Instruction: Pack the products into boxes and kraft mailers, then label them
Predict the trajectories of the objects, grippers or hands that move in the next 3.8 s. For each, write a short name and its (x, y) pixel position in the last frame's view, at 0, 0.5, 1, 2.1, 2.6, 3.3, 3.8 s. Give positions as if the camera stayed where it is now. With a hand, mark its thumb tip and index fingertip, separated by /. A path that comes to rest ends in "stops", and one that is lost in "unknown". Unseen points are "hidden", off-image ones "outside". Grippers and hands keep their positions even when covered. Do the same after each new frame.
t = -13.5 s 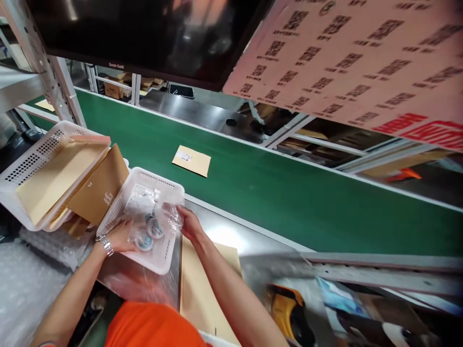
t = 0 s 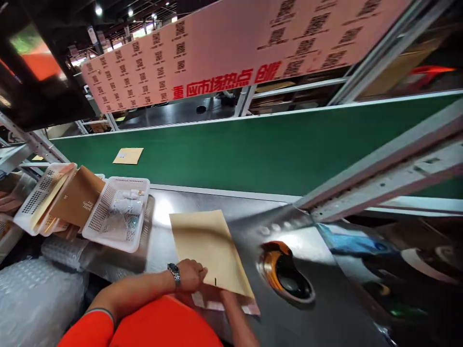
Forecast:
large kraft padded mailer: (210, 255) (210, 251) (210, 246) stops
small clear bubble wrap pouch: hidden hidden hidden (122, 210) (111, 216) (106, 217) (115, 217)
small white bottle: (134, 195) (134, 195) (134, 195) (134, 195) (134, 195) (130, 197) (118, 221)
left hand: (200, 282)/(202, 275) (143, 233)/(148, 224) unknown

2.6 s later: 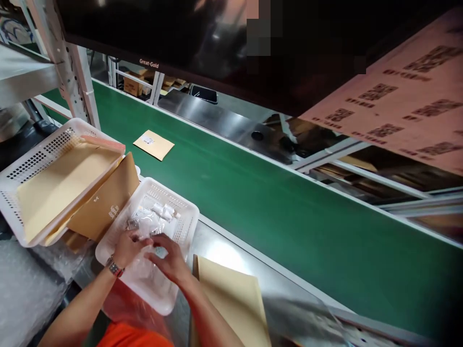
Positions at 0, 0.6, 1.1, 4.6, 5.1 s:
small clear bubble wrap pouch: (147, 249) (135, 242) (155, 259) outside outside
small white bottle: (168, 212) (163, 212) (162, 269) hidden hidden
left hand: (151, 237)/(141, 243) (129, 223)/(131, 237) (159, 242)/(152, 260) outside outside
right hand: (151, 247)/(154, 241) (161, 212)/(161, 210) (156, 277)/(157, 270) unknown

